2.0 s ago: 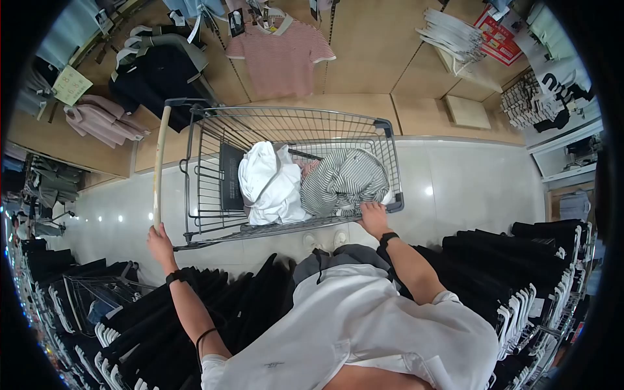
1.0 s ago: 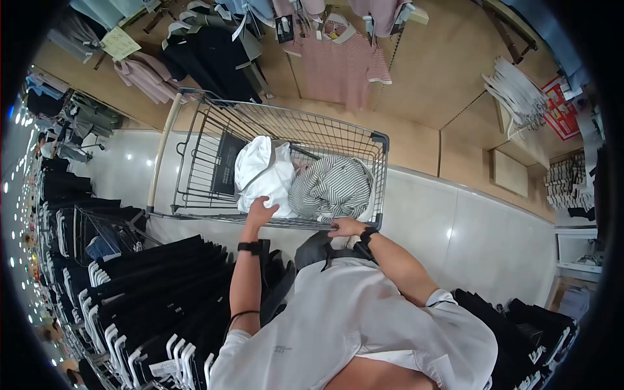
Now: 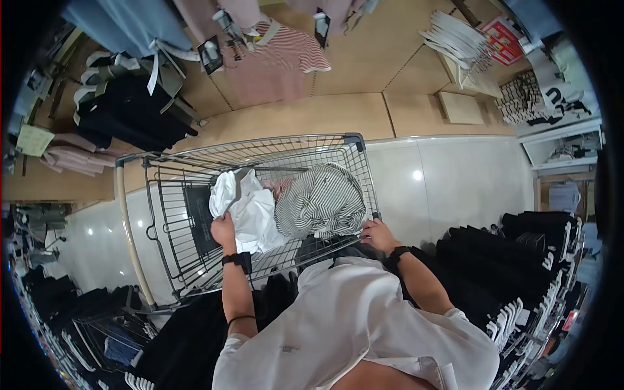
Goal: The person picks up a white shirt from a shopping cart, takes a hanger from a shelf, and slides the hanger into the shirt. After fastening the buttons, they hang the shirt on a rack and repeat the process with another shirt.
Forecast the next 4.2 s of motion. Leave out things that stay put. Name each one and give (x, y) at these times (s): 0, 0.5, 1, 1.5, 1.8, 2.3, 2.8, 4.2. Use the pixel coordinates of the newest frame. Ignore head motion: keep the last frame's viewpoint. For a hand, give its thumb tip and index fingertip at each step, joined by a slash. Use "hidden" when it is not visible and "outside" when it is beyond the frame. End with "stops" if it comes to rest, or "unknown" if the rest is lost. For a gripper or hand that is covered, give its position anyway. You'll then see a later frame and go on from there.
metal shopping cart: (255, 207) (261, 203) (270, 206) stops
white polo shirt with brown collar: (242, 210) (260, 235) (548, 288) (576, 251) (537, 221) (516, 210) (476, 165) (492, 116)
left hand: (228, 211)/(224, 220) (188, 229)/(210, 231) (556, 340)/(547, 321) unknown
right hand: (364, 243)/(362, 238) (362, 240)/(361, 234) (445, 235)/(442, 213) (567, 234)/(573, 221) (575, 216)/(579, 206) (548, 211)/(551, 202) (497, 164)/(495, 156) (495, 45)/(487, 33)

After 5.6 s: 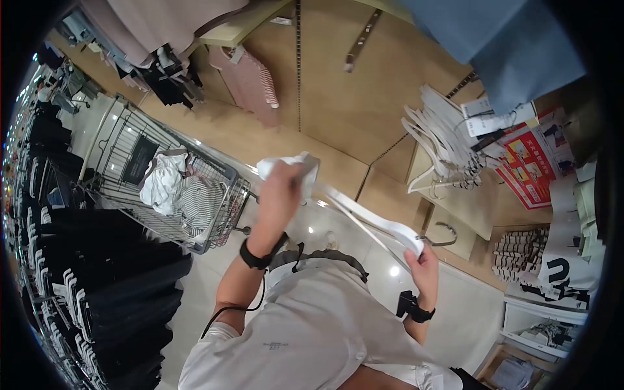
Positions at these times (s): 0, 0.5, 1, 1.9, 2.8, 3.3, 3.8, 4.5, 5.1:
white polo shirt with brown collar: (293, 175) (278, 205) (241, 179) (291, 135) (261, 214) (267, 196) (305, 218) (330, 214) (318, 163)
white hanger with metal hook: (390, 234) (365, 227) (334, 217) (358, 172) (354, 194) (396, 183) (350, 198) (363, 158) (345, 108)
left hand: (297, 180)/(302, 168) (322, 263)/(332, 244) (268, 223)/(259, 206) (310, 228)/(305, 229) (206, 185)/(197, 174) (148, 200)/(159, 200) (291, 216)/(272, 187) (283, 178)/(263, 161) (282, 180)/(267, 175)
right hand: (406, 251)/(411, 241) (329, 233)/(336, 226) (321, 239)/(326, 230) (345, 174)/(334, 158) (340, 212)/(340, 196) (395, 195)/(397, 188) (352, 208)/(356, 199) (373, 155)/(373, 157) (351, 103)/(355, 105)

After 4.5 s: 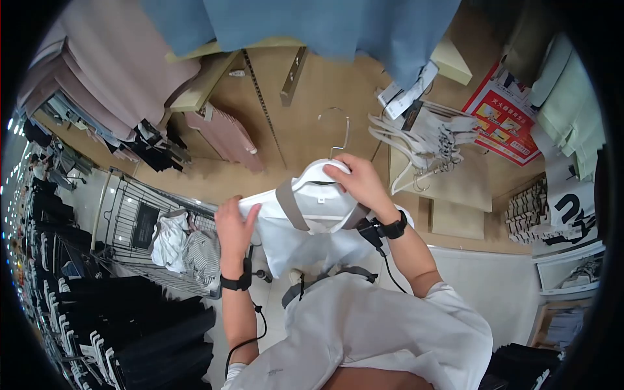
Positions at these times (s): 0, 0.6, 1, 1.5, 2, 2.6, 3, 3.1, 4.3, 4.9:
white polo shirt with brown collar: (307, 229) (283, 188) (280, 190) (280, 192) (267, 191) (258, 199) (260, 199) (261, 200) (250, 193) (253, 192)
white hanger with metal hook: (324, 174) (298, 136) (296, 150) (294, 154) (296, 149) (293, 144) stops
left hand: (261, 209)/(243, 199) (268, 214)/(254, 213) (289, 213)/(272, 200) (304, 202)/(302, 190) (281, 231)/(288, 229) (267, 234)/(274, 229) (264, 230)/(269, 228) (264, 229)/(269, 227) (262, 223)/(265, 217) (262, 225)/(265, 219)
right hand: (326, 168)/(329, 170) (294, 131)/(301, 131) (283, 146)/(294, 144) (280, 146)/(288, 156) (280, 145)/(290, 152) (269, 235)/(262, 215) (274, 230)/(275, 221) (279, 231)/(280, 223) (265, 225)/(264, 218) (265, 225)/(267, 218)

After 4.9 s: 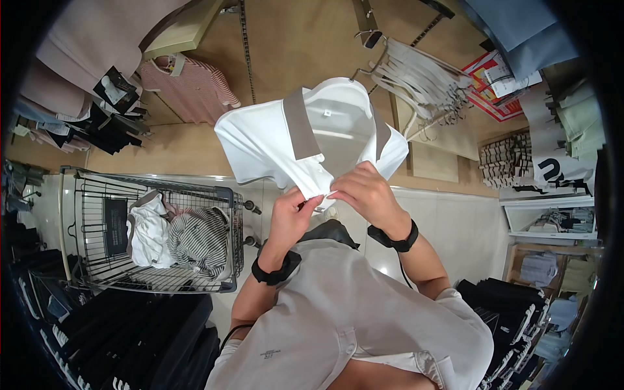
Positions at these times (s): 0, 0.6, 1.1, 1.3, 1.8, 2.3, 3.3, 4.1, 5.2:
white polo shirt with brown collar: (302, 156) (302, 154) (306, 156) (303, 153) (303, 147) (313, 137) (332, 135) (339, 135) (365, 125)
left hand: (320, 198)/(322, 189) (305, 192)/(307, 188) (309, 196)/(308, 192) (302, 190)/(300, 187) (302, 194)/(300, 190) (313, 158)/(299, 160) (339, 159)/(335, 154) (339, 167)/(335, 165) (356, 133)/(358, 128)
right hand: (334, 199)/(338, 189) (347, 183)/(347, 169) (339, 181)/(338, 174) (345, 184)/(344, 182) (345, 173)/(342, 168) (345, 178)/(338, 172) (354, 162)/(355, 150) (362, 163)/(365, 152) (386, 145)/(383, 136)

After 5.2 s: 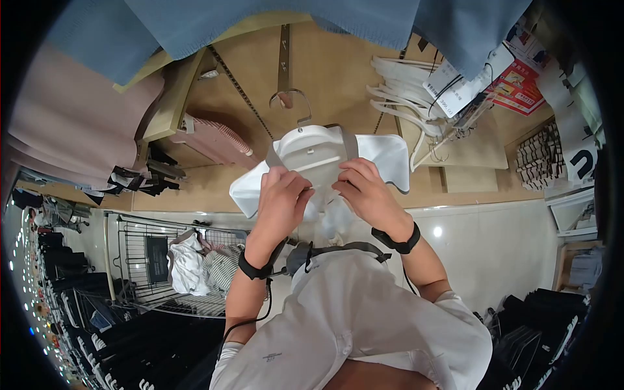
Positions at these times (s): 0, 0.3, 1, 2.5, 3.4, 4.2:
white polo shirt with brown collar: (317, 180) (319, 176) (318, 177) (316, 181) (306, 178) (332, 171)
white hanger with metal hook: (307, 137) (307, 137) (307, 137) (307, 137) (297, 141) (350, 110)
left hand: (308, 190)/(307, 187) (324, 187)/(321, 185) (327, 193)/(330, 186) (321, 198)/(320, 189) (296, 188)/(288, 172) (247, 167)/(247, 167)
right hand: (345, 196)/(340, 188) (342, 198)/(338, 188) (344, 194)/(345, 186) (336, 198)/(334, 187) (362, 168)/(367, 159) (405, 155)/(412, 150)

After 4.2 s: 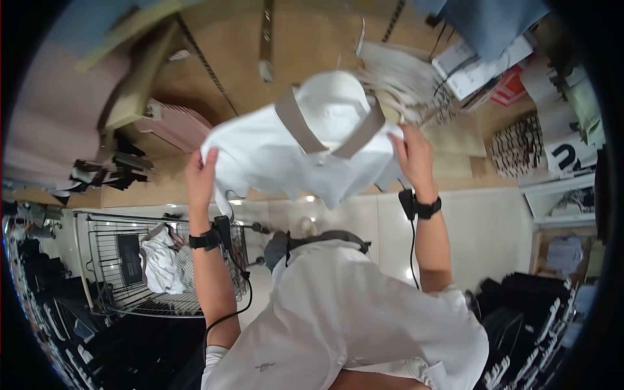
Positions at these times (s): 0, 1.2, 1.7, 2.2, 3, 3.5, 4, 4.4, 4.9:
white polo shirt with brown collar: (307, 156) (292, 78) (283, 84) stops
white hanger with metal hook: (333, 90) (296, 17) (278, 20) stops
left hand: (219, 153)/(219, 153) (245, 252)/(249, 256) (228, 274)/(232, 275) (222, 292)/(218, 295) (227, 296)/(229, 300) (229, 331)/(219, 324) (153, 316)/(147, 312) (143, 283)/(144, 282) (150, 273)/(148, 268)
right hand: (392, 139)/(400, 134) (342, 48)/(352, 38) (340, 83)/(358, 75) (360, 249)/(362, 250) (351, 322)/(351, 323) (339, 339)/(338, 339) (321, 339)/(322, 338) (296, 359)/(297, 358) (297, 373)/(298, 372)

